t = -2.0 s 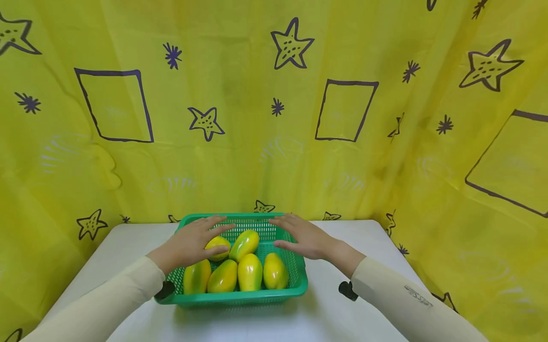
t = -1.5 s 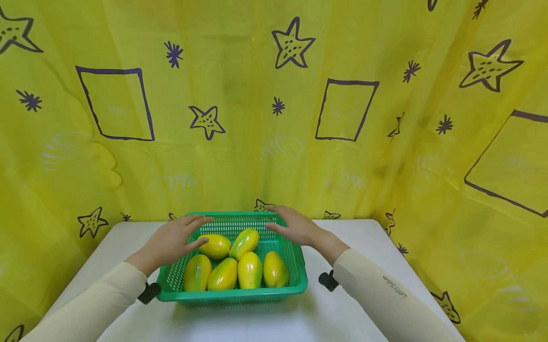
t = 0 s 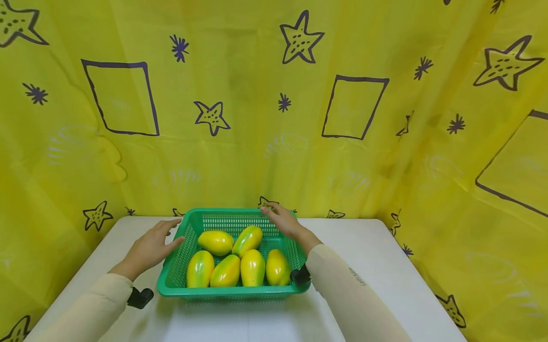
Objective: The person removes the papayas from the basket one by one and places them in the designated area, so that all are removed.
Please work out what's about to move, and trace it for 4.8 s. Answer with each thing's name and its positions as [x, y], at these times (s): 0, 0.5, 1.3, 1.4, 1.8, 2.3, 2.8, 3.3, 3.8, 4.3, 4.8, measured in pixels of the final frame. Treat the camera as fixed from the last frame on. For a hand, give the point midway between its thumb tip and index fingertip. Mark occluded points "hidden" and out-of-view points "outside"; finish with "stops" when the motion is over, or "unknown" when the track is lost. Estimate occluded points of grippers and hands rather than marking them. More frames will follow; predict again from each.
left hand: [185, 229] [182, 233] [180, 241] stops
right hand: [267, 206] [265, 214] [261, 220] [260, 221] [262, 224] [260, 228] [259, 230] [258, 232] stops

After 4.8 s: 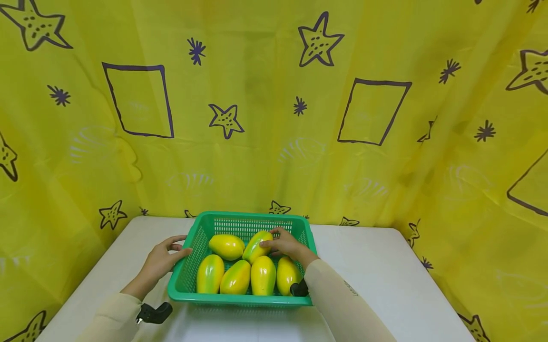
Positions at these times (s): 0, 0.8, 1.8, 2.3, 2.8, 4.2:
yellow-green papaya: [258, 246] [258, 245] [261, 240] [263, 237] [267, 237] [286, 230]
right hand: [269, 240] [269, 240] [273, 231] [273, 228] [277, 227] [297, 220]

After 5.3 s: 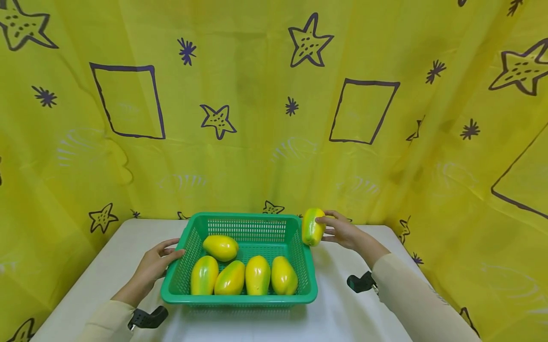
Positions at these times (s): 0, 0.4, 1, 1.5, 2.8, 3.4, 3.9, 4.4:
yellow-green papaya: [313, 227] [323, 229] [328, 239] [329, 246] [329, 252] stops
right hand: [324, 217] [334, 221] [337, 230] [337, 236] [336, 241] [338, 241] [341, 239] [339, 223]

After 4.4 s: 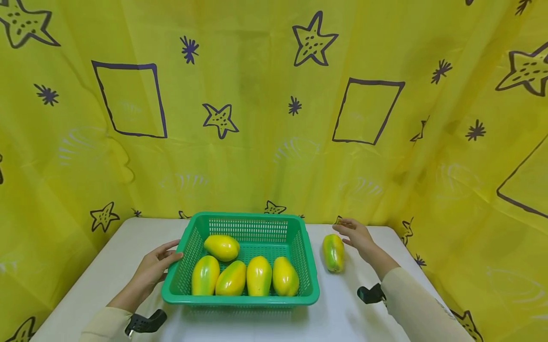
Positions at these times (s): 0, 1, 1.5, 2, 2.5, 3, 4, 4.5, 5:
right hand: [341, 224] [273, 225] [250, 224] [241, 229] [235, 234] [231, 238] [226, 243] [227, 244] [232, 240]

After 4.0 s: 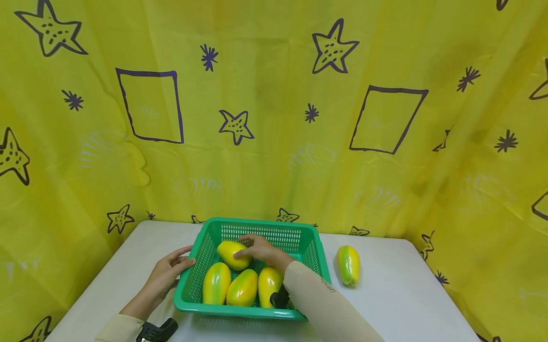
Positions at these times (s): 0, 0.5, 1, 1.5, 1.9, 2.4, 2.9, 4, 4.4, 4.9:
yellow papaya: [234, 255] [235, 255] [240, 252] [245, 249] [252, 251] [265, 252] [283, 252] [321, 254] [341, 252] [363, 251]
right hand: [238, 249] [239, 251] [244, 247] [249, 244] [258, 245] [272, 248] [288, 249] [329, 250] [349, 248] [373, 248]

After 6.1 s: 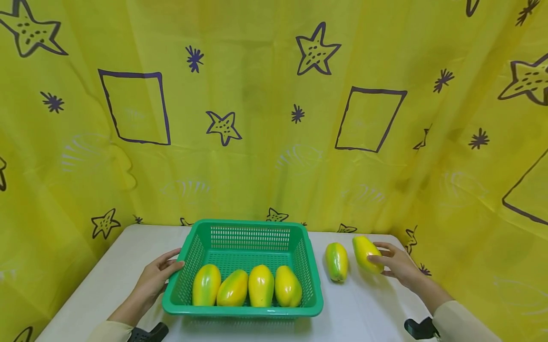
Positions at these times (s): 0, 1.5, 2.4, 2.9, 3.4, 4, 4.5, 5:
yellow papaya: [368, 256] [363, 266] stops
right hand: [375, 252] [370, 261] [378, 257] [361, 239] [318, 243] [277, 261] [267, 269] [265, 272]

